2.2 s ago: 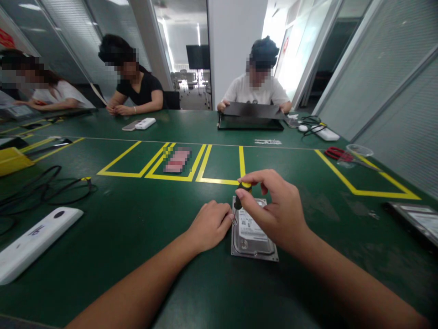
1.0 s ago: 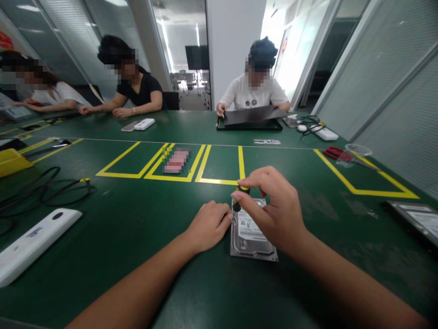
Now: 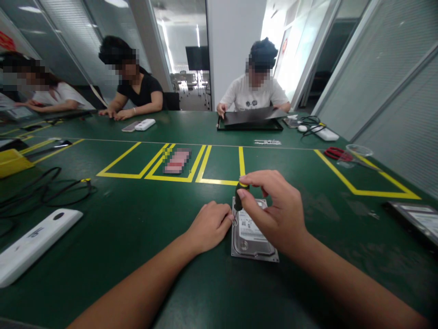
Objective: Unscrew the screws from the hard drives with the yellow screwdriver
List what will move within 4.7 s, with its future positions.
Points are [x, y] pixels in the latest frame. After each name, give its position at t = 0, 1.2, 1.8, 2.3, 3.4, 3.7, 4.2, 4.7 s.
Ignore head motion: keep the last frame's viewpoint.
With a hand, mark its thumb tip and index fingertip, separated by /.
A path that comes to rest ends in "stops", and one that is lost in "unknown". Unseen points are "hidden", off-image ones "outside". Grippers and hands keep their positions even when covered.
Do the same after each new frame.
left hand: [234, 215]/[231, 221] [234, 215]/[232, 220] [234, 215]/[231, 221] [234, 216]/[232, 219] [227, 221]/[229, 221] stops

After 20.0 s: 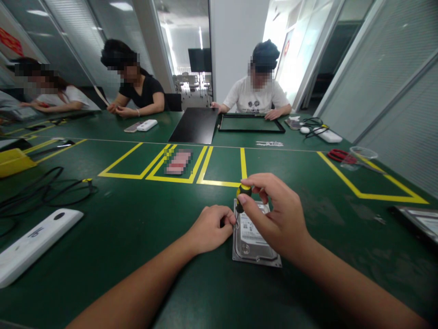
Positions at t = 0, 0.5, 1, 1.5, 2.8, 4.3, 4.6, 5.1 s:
yellow and black screwdriver: [242, 199] [241, 198] [241, 197] [240, 196] [280, 191] [299, 216] [302, 218] [303, 221]
right hand: [245, 196]/[241, 186] [241, 199]/[240, 183] [245, 199]/[240, 183] [241, 201]/[239, 178] [267, 199]/[259, 185] [299, 227]/[280, 216] [298, 227]/[280, 216] [301, 229]/[279, 214]

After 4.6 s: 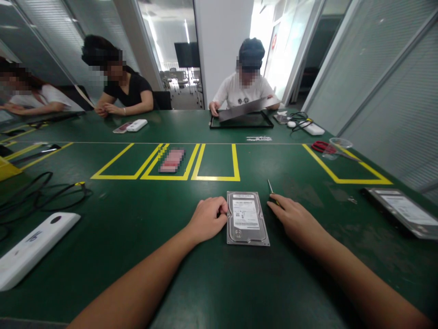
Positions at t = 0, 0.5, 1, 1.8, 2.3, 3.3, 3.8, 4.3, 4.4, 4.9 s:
small silver screw: hidden hidden hidden [350, 196] [349, 197] [259, 211] [247, 214] [247, 220] stops
left hand: [223, 215]/[225, 215] [223, 214]/[224, 215] [223, 215]/[224, 215] [223, 215]/[224, 216] [223, 215]/[224, 215] [219, 209]/[222, 209] [241, 221]/[245, 218] [243, 224]/[247, 223] stops
right hand: [283, 211]/[268, 203] [286, 212]/[267, 201] [328, 207]/[326, 206] [352, 195]/[353, 199] [351, 194]/[353, 199] [262, 208]/[262, 214] [251, 214]/[251, 222] [249, 219]/[249, 227] [249, 220]/[248, 228] [250, 222]/[249, 231]

